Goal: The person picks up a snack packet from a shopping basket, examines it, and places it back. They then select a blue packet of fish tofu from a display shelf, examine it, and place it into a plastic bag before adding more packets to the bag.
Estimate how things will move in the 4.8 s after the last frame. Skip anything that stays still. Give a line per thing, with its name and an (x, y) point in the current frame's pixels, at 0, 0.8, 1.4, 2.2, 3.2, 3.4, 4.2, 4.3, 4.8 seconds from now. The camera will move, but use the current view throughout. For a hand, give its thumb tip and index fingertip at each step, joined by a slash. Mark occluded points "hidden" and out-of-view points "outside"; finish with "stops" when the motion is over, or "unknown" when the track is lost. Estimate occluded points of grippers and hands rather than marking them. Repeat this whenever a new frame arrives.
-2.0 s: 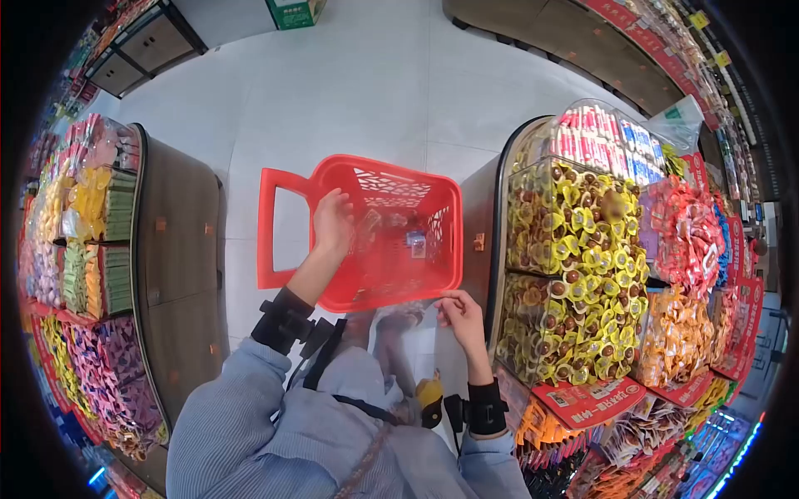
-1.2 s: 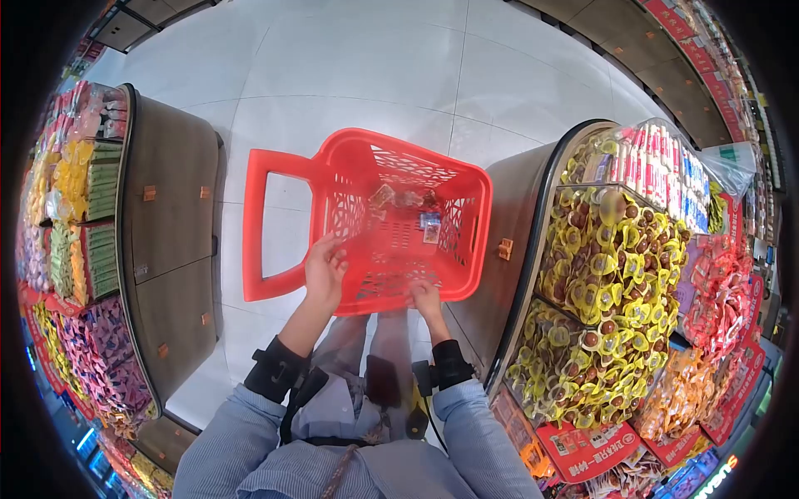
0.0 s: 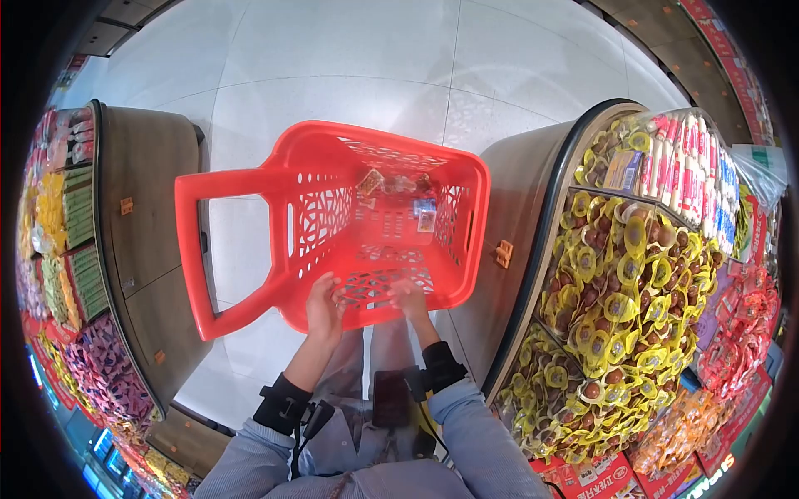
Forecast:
white-edged snack packet with yellow label: (426, 222) (426, 222) (426, 222) (420, 233) (415, 240) (405, 232) outside outside outside
left hand: (327, 280)/(332, 273) (327, 273)/(332, 266) (370, 220)/(372, 217) (371, 212)/(371, 211) (371, 221)/(371, 220) (373, 225)/(372, 224) outside outside outside
right hand: (397, 288)/(393, 284) (400, 278)/(397, 277) (412, 231)/(412, 231) (422, 220)/(424, 219) (416, 229)/(418, 230) (415, 231)/(415, 232) outside outside outside

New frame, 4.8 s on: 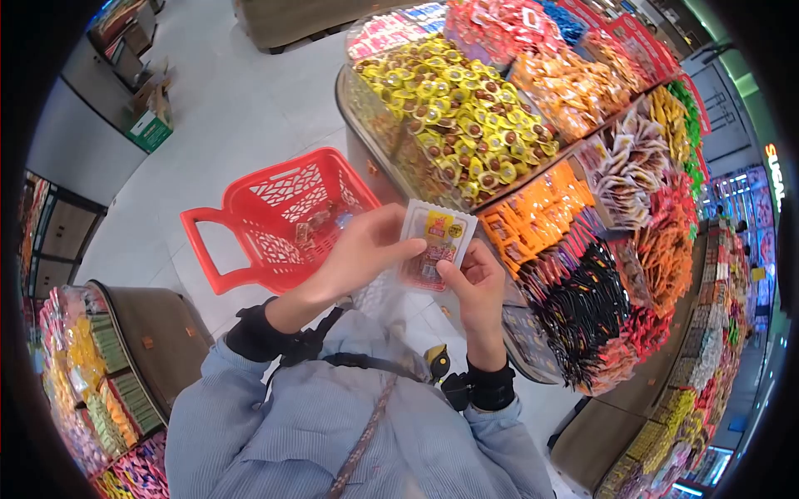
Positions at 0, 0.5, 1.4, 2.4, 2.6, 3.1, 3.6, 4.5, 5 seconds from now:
white-edged snack packet with yellow label: (436, 246) (567, 335) (600, 279) (613, 285) (611, 286) (612, 287) (615, 291) (604, 283) (601, 284)
left hand: (421, 243)/(424, 224) (566, 330)/(564, 320) (588, 268)/(592, 261) (615, 267)/(614, 264) (611, 268)/(611, 266) (614, 267)/(615, 268) (618, 267)/(625, 257) (612, 268)/(612, 263) (608, 272)/(606, 266)
right hand: (441, 264)/(445, 245) (560, 344)/(569, 328) (599, 300)/(604, 290) (605, 308)/(608, 298) (601, 312)/(606, 301) (600, 312)/(604, 303) (606, 306)/(602, 289) (590, 309)/(601, 299) (586, 308)/(596, 307)

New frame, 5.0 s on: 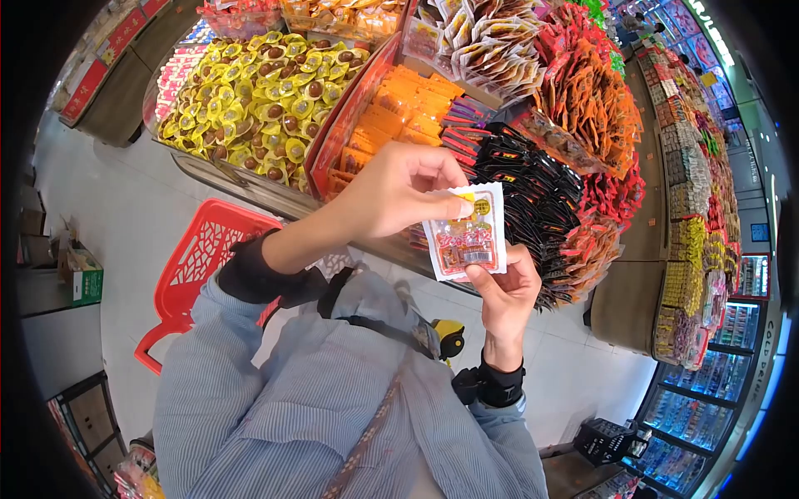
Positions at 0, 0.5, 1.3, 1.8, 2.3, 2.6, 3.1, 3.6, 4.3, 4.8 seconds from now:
white-edged snack packet with yellow label: (466, 232) (467, 234) (483, 236) (546, 237) (558, 230) (555, 61) outside outside hidden hidden
left hand: (465, 210)/(461, 201) (465, 213)/(461, 204) (469, 229)/(482, 217) (524, 254)/(537, 242) (559, 232)/(558, 208) (549, 56)/(546, 33) outside outside (498, 14)/(493, 5) (493, 21)/(484, 17)
right hand: (469, 267)/(485, 259) (472, 269)/(486, 263) (492, 245)/(499, 237) (531, 244)/(538, 240) (566, 244)/(569, 227) (598, 217)/(599, 202) (541, 58)/(542, 34) (492, 51)/(500, 33) (499, 53)/(507, 38) (499, 51)/(508, 42)

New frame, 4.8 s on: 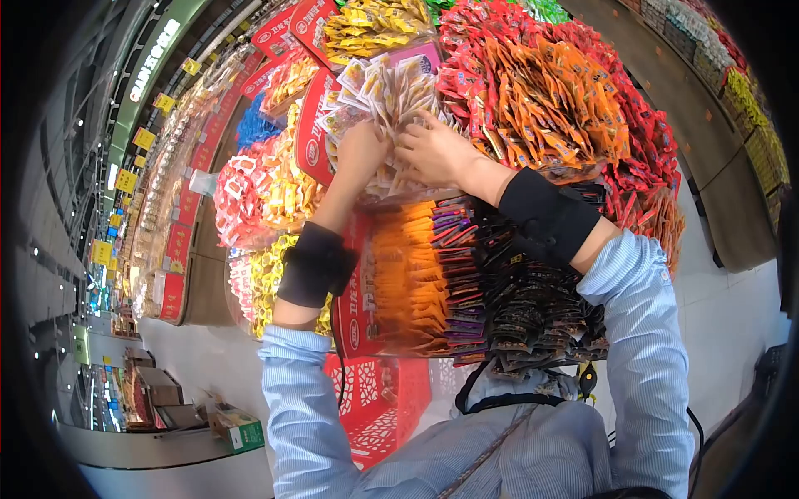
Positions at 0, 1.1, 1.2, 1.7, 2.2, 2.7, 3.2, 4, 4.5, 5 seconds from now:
white-edged snack packet with yellow label: hidden (334, 116) (338, 120) (336, 122) (338, 122) (344, 102) (358, 98) hidden hidden hidden
left hand: (384, 142)/(377, 143) (331, 113)/(315, 117) (335, 123)/(321, 127) (364, 133)/(353, 137) (375, 145)/(362, 152) (372, 113)/(354, 118) (351, 91)/(343, 91) (373, 92)/(365, 93) (337, 124)/(329, 114) (354, 119)/(346, 115)

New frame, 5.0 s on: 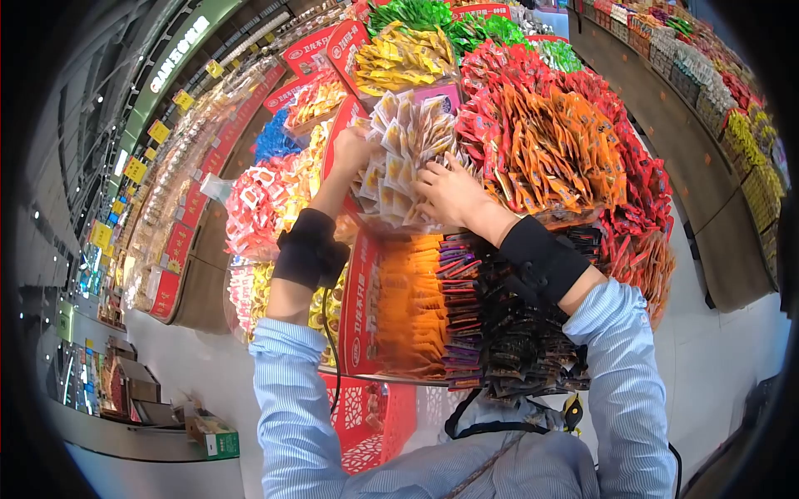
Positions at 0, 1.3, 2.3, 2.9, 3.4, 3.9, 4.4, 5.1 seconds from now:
white-edged snack packet with yellow label: hidden hidden hidden hidden hidden (444, 93) (484, 269) (527, 244)
left hand: (379, 149)/(372, 144) (376, 135)/(375, 133) (421, 108)/(418, 106) (428, 90)/(422, 90) (430, 84)/(424, 88) (419, 72)/(415, 78) (475, 239)/(471, 232) (462, 239)/(462, 230)
right hand: (419, 206)/(421, 186) (445, 219)/(433, 194) (505, 266)/(495, 245) (516, 260)/(510, 242) (536, 252)/(529, 233) (528, 212)/(522, 193) (510, 254)/(507, 232) (548, 227)/(550, 226)

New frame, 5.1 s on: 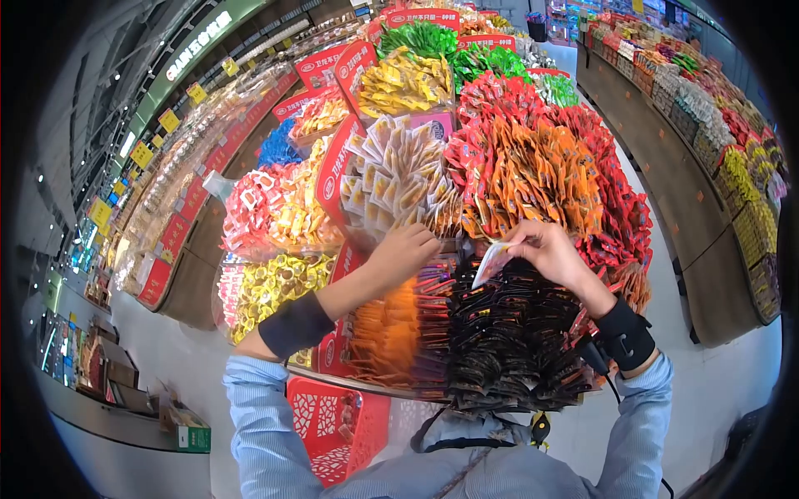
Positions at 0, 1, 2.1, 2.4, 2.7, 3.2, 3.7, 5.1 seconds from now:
white-edged snack packet with yellow label: (492, 263) (437, 212) (435, 208) (430, 212) hidden hidden hidden hidden
left hand: (433, 255)/(434, 247) (416, 231)/(422, 226) (418, 233)/(426, 224) (414, 233)/(422, 224) (412, 234)/(420, 225) (404, 240)/(414, 227) (413, 142)/(410, 137) (431, 133)/(423, 131)
right hand: (512, 249)/(514, 248) (455, 217)/(447, 212) (455, 206)/(443, 202) (450, 213)/(440, 209) (436, 220)/(433, 215) (433, 224)/(432, 221) (458, 273)/(450, 258) (526, 320)/(523, 305)

